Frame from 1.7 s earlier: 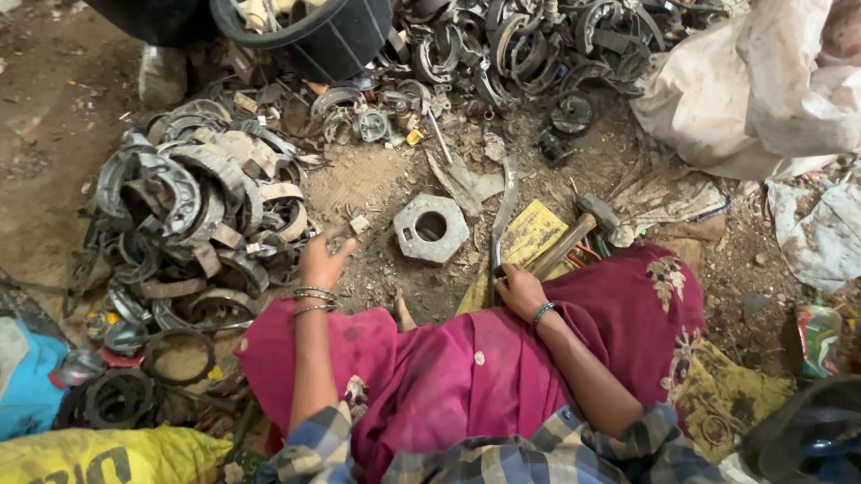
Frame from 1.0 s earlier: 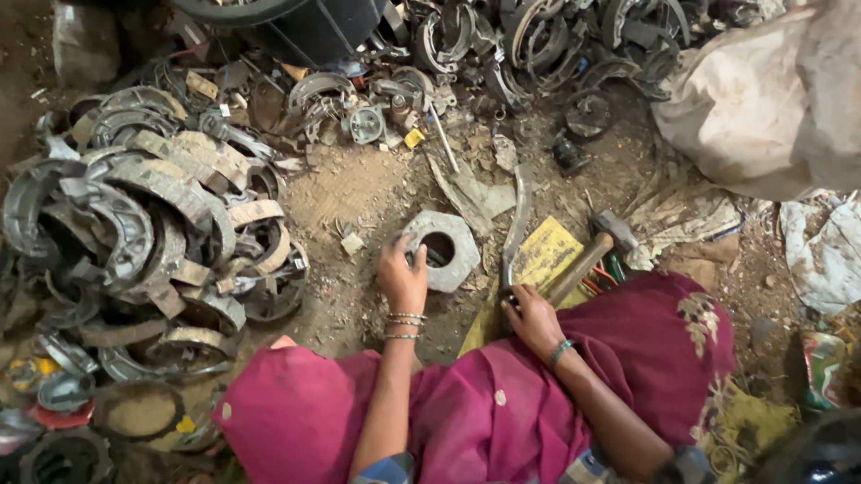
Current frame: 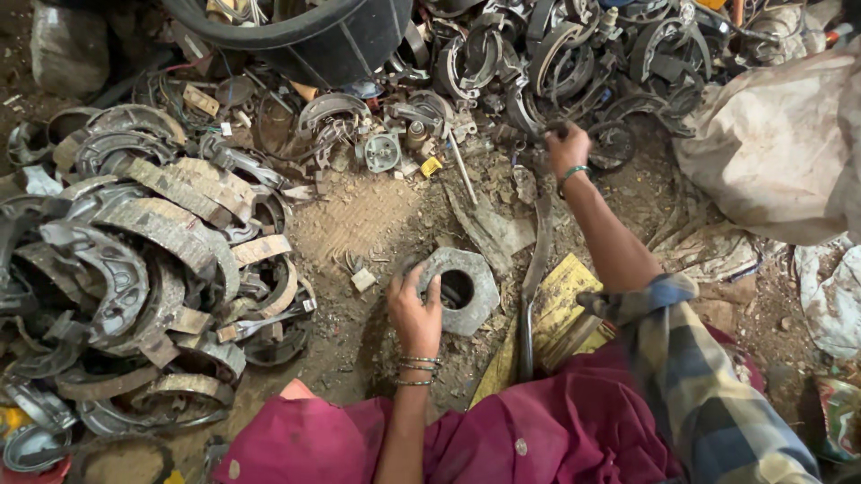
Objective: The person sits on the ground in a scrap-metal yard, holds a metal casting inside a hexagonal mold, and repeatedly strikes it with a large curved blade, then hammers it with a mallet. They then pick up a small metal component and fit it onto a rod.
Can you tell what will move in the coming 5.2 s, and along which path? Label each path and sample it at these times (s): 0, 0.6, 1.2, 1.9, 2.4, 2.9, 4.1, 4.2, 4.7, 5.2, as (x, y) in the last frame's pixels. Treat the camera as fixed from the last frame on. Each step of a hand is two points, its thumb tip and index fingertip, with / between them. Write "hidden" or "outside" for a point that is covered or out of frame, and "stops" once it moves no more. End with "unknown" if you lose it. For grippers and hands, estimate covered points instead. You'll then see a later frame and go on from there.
wooden-handled hammer: (576, 336) (576, 336) (576, 336) (576, 336) (611, 293) (612, 289) (611, 301) (611, 297) (568, 306) (513, 301)
curved aluminium brake shoe: (525, 110) (536, 310) (496, 301) (459, 269) (460, 261) stops
left hand: (437, 276)/(422, 263) (512, 317)/(499, 270) (481, 324)/(475, 294) (446, 305)/(440, 276) (464, 303)/(452, 280) (456, 304)/(447, 277) (462, 302)/(453, 292) (461, 304)/(453, 296) (461, 297)/(456, 291) (454, 306)/(453, 296)
right hand: (538, 122)/(543, 113) (574, 291)/(584, 283) (554, 281)/(558, 275) (599, 276)/(608, 273) (576, 281)/(583, 277) (558, 283)/(613, 281) (564, 316)/(578, 300) (564, 323)/(588, 300) (551, 336)/(562, 313) (509, 316)/(526, 309)

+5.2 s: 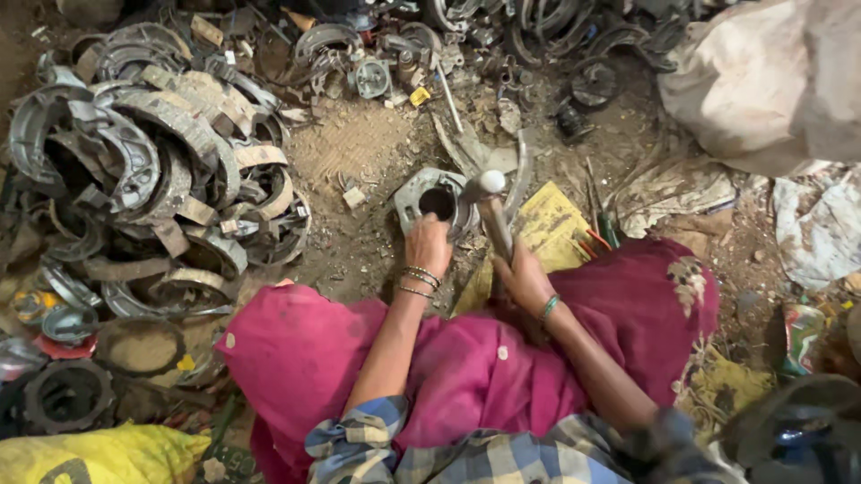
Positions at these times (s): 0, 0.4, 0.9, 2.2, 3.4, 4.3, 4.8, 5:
wooden-handled hammer: (495, 226) (675, 163) (525, 213) (508, 221) (611, 177) (724, 154) (535, 231) (629, 186)
left hand: (446, 245)/(445, 236) (455, 243)/(449, 234) (447, 232)/(445, 228) (448, 232)/(445, 229) (446, 228)/(449, 214) (458, 232)/(451, 214) (451, 223)/(450, 209) (455, 230)/(450, 215)
right hand: (495, 249)/(512, 245) (623, 211)/(620, 198) (516, 240)/(522, 241) (522, 238)/(540, 225) (591, 230)/(590, 230) (636, 211)/(636, 207) (535, 265)/(547, 258) (604, 239)/(601, 232)

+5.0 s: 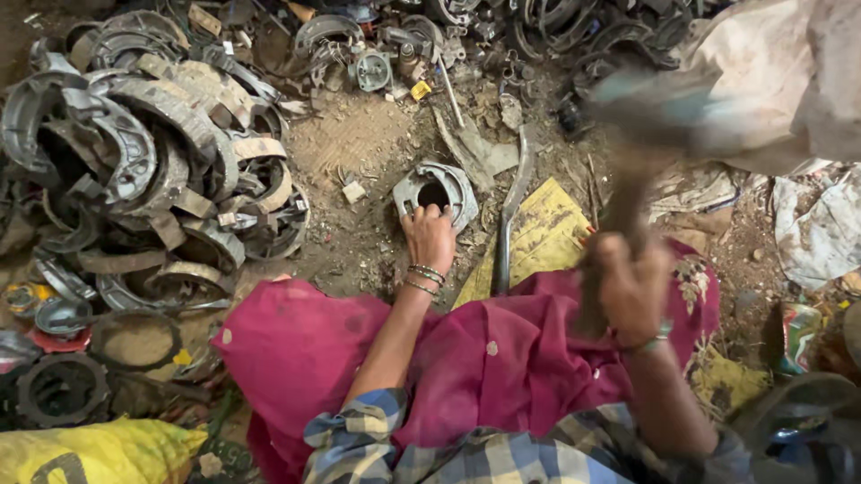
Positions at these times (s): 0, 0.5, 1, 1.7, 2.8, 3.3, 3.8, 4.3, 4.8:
wooden-handled hammer: (632, 181) (504, 230) (521, 229) (524, 232) (525, 232) (589, 195) (519, 224) (679, 167) (622, 160)
curved aluminium brake shoe: (452, 187) (394, 184) (399, 182) (437, 222) (455, 201) (455, 191) (440, 185) (456, 196) (454, 190)
left hand: (454, 226)/(450, 210) (422, 216)/(418, 213) (419, 212)/(400, 197) (418, 192)/(417, 201) (441, 239)/(437, 226) (446, 233)/(441, 228) (438, 223)/(434, 221) stops
right hand: (605, 235)/(602, 229) (505, 265)/(520, 260) (509, 238)/(509, 255) (517, 245)/(518, 258) (515, 248)/(517, 255) (555, 248)/(568, 233) (510, 254)/(528, 238) (595, 214)/(603, 208) (596, 211)/(593, 211)

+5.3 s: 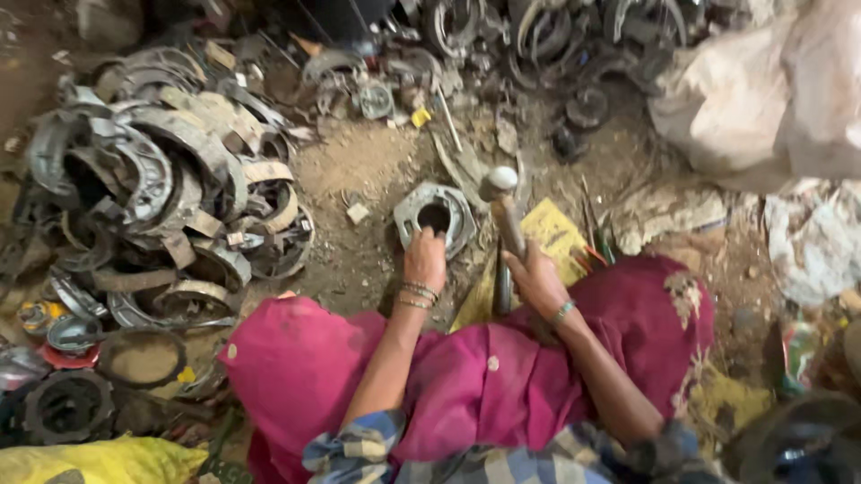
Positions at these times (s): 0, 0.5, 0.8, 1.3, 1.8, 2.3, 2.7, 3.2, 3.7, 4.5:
wooden-handled hammer: (510, 229) (706, 149) (520, 235) (683, 167) (600, 207) (510, 247) (738, 189) (541, 252) (736, 185) (577, 221)
curved aluminium brake shoe: (453, 210) (455, 212) (451, 208) (454, 213) (454, 206) (455, 204) (453, 205) (430, 202) (449, 196) (354, 143)
left hand: (440, 241)/(439, 243) (442, 247)/(442, 247) (439, 243)/(438, 240) (444, 247)/(443, 244) (447, 243)/(447, 227) (448, 241)/(449, 236) (454, 246)/(449, 232) (439, 237)/(435, 227) (448, 233)/(440, 218) (342, 180)/(350, 178)
right hand: (504, 251)/(517, 249) (607, 199)/(605, 189) (514, 250)/(527, 256) (608, 227)/(609, 206) (589, 253)/(583, 250) (510, 278)/(525, 277) (694, 248)/(681, 215) (539, 272)/(543, 278) (695, 231)/(687, 213) (558, 244)/(594, 223)

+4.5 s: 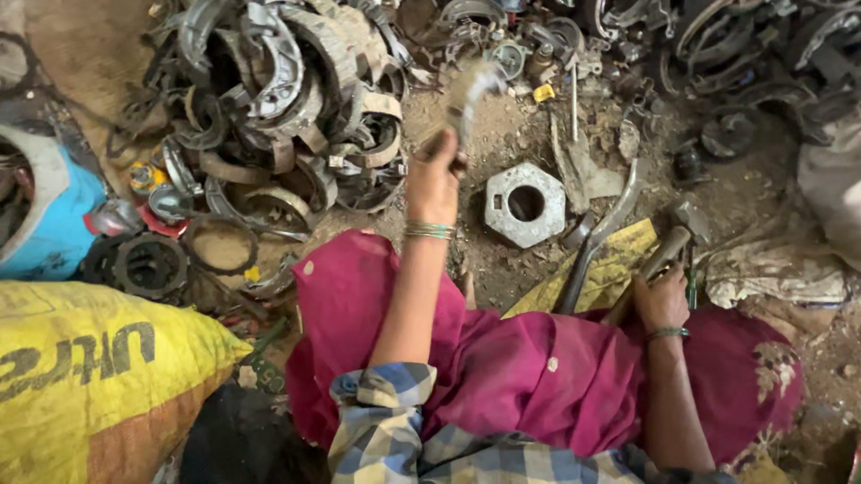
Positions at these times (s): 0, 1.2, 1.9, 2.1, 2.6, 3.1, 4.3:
curved aluminium brake shoe: (470, 100) (216, 157) stops
dark brake lining piece: (579, 231) (584, 227) (540, 253) (538, 252) (541, 248) (545, 265) outside
left hand: (445, 134)/(452, 135) (414, 141)/(405, 124) (527, 255)/(532, 215) (526, 258)/(537, 236) (538, 243)/(540, 242) (559, 254)/(558, 223) outside
right hand: (631, 267)/(679, 258) (569, 247)/(573, 220) (570, 234)/(575, 224) (584, 233)/(588, 219) (569, 232)/(567, 221) (542, 247)/(539, 229) (550, 234)/(550, 227)

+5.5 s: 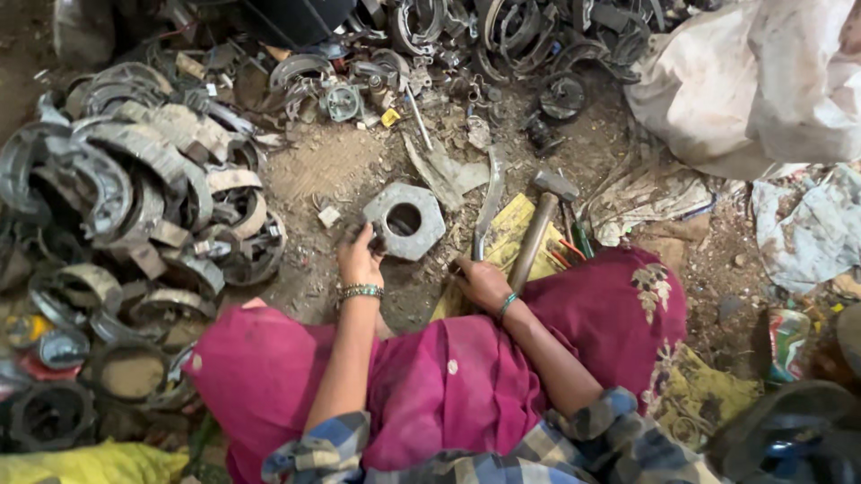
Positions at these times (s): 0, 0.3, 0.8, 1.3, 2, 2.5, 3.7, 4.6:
curved grey brake shoe: (387, 63) (387, 63) (387, 63) (387, 63) (387, 64) (389, 130) (375, 157) (375, 157)
small pale metal bracket: hidden hidden hidden (423, 80) (423, 80) (423, 80) (484, 141) (558, 193)
small dark metal bits: (375, 243) (381, 238) (395, 240) (403, 231) (408, 228) (406, 228) (403, 221) (381, 218)
left hand: (369, 215)/(367, 213) (372, 216)/(371, 215) (389, 221)/(386, 216) (398, 211)/(399, 208) (404, 208)/(404, 201) (405, 213)/(405, 207) (401, 206)/(401, 199) (381, 197)/(380, 191)
right hand: (445, 273)/(451, 262) (448, 276)/(453, 265) (459, 281)/(462, 268) (465, 223)/(466, 216) (395, 91)/(396, 59) (402, 149)/(405, 129) (499, 120)/(482, 133) (551, 207)/(557, 199)

